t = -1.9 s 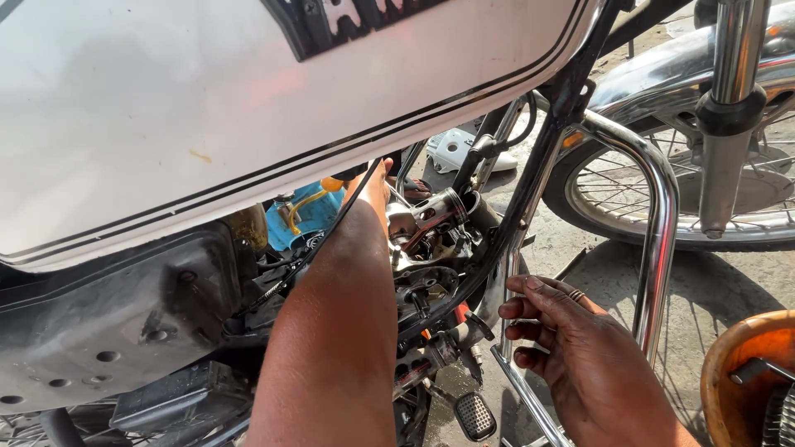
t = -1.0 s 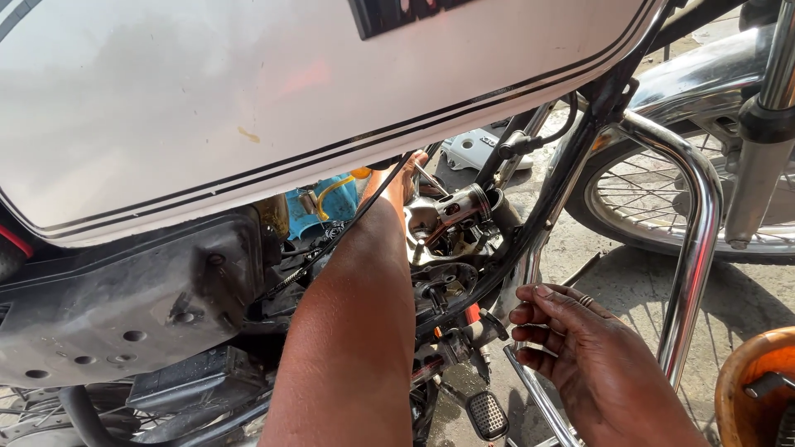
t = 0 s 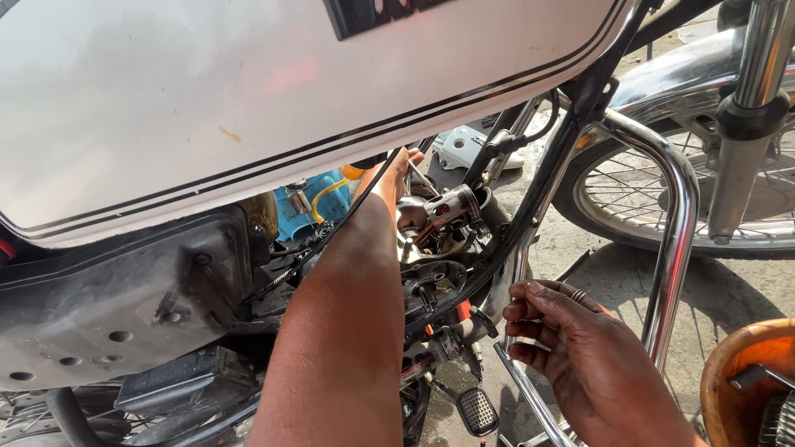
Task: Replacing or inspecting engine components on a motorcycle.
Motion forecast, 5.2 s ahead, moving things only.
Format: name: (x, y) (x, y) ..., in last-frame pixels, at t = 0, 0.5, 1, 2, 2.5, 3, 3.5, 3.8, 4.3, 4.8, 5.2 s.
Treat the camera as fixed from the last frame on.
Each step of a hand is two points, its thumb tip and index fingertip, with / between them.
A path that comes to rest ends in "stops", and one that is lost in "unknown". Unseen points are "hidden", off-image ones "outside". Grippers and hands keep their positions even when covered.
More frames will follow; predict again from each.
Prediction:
green-handled screwdriver: (420, 176) (429, 162) (414, 166) stops
metal engine piston: (452, 206) (452, 206) (452, 206) (438, 216) (447, 217) (458, 210) (467, 201) (486, 200) (463, 200) (443, 200) (428, 204)
left hand: (402, 150)/(410, 153) (429, 162)/(427, 153) (417, 164)/(424, 169) (443, 229)/(420, 200) (446, 221)/(422, 196) (447, 227)/(426, 199) (470, 236)/(437, 170) (486, 227)/(453, 161) (455, 219)/(403, 188) (448, 227)/(421, 184) (441, 227)/(408, 160)
right hand: (543, 284)/(517, 297) (528, 294)/(504, 307) (529, 293)/(502, 307) (496, 291)/(508, 279) (470, 261)/(495, 230) (448, 240)/(483, 195) (456, 233)/(482, 196) (456, 239)/(478, 203) (451, 235)/(484, 200) (448, 233)/(477, 196) (446, 234)/(447, 194)

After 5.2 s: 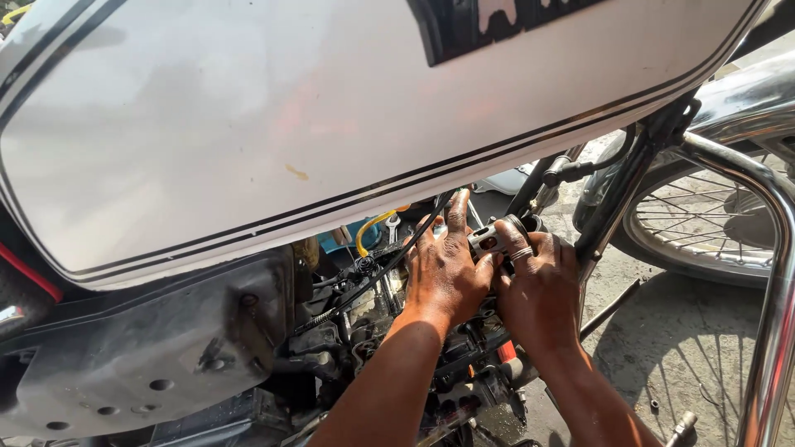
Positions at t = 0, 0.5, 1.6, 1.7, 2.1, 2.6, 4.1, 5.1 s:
right hand: (497, 265)/(500, 222) (500, 267)/(507, 220) (491, 258)/(525, 219) stops

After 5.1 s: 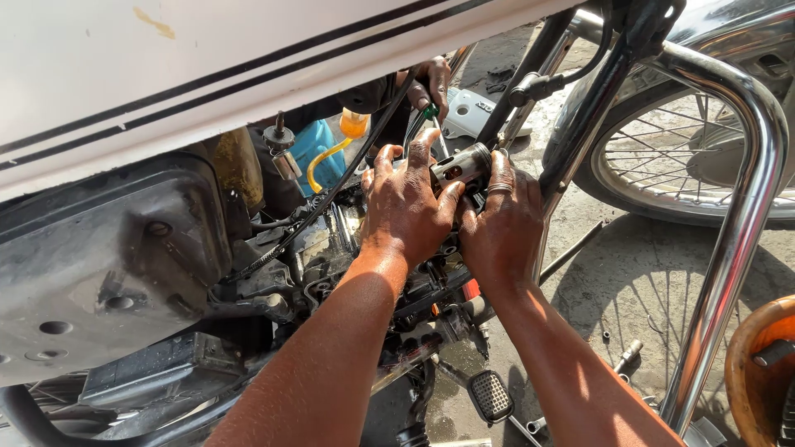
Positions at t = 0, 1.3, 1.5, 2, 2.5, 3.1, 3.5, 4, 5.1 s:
left hand: (460, 188)/(435, 128) (463, 185)/(437, 131) (463, 185)/(438, 132) (459, 184)/(432, 129) (459, 184)/(434, 139) (464, 184)/(440, 169) stops

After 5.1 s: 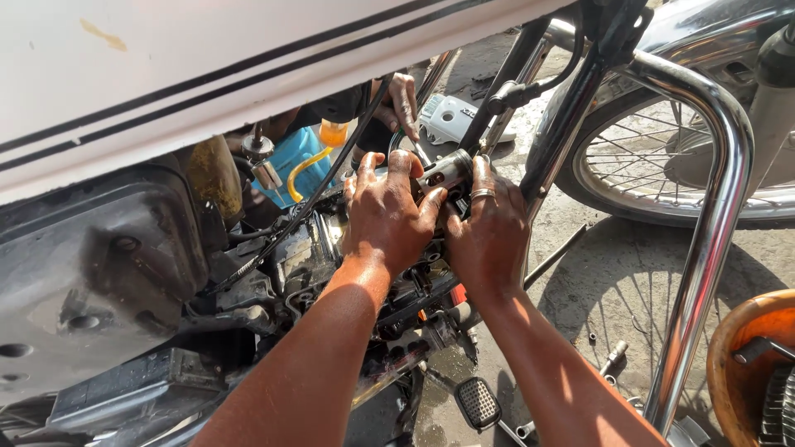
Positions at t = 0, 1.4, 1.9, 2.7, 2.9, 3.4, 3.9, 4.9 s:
right hand: (447, 208)/(484, 162) (447, 210)/(483, 160) (445, 208)/(481, 162) (442, 209)/(478, 165) (443, 209)/(478, 164) (440, 208)/(478, 165) (439, 205)/(478, 165) (443, 189)/(479, 152)

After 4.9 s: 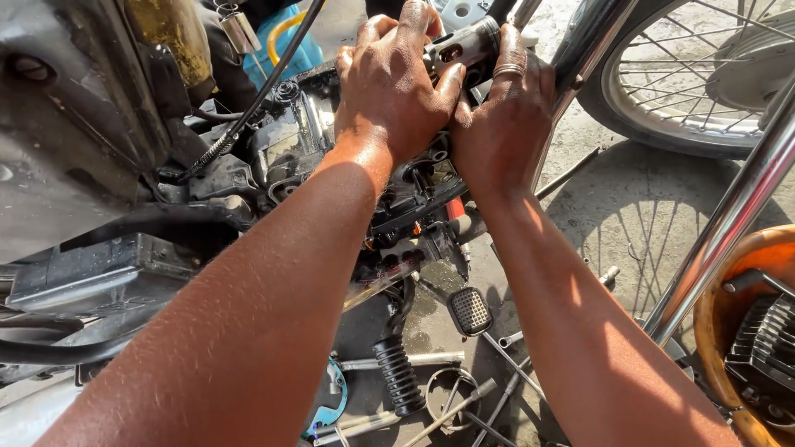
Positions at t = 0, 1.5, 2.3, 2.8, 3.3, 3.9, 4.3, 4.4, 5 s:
left hand: (459, 70)/(433, 33) (457, 65)/(425, 34) (452, 69)/(424, 40) (453, 74)/(426, 46) stops
right hand: (459, 80)/(511, 28) (456, 79)/(510, 22) (454, 85)/(505, 26) (453, 92)/(506, 31) stops

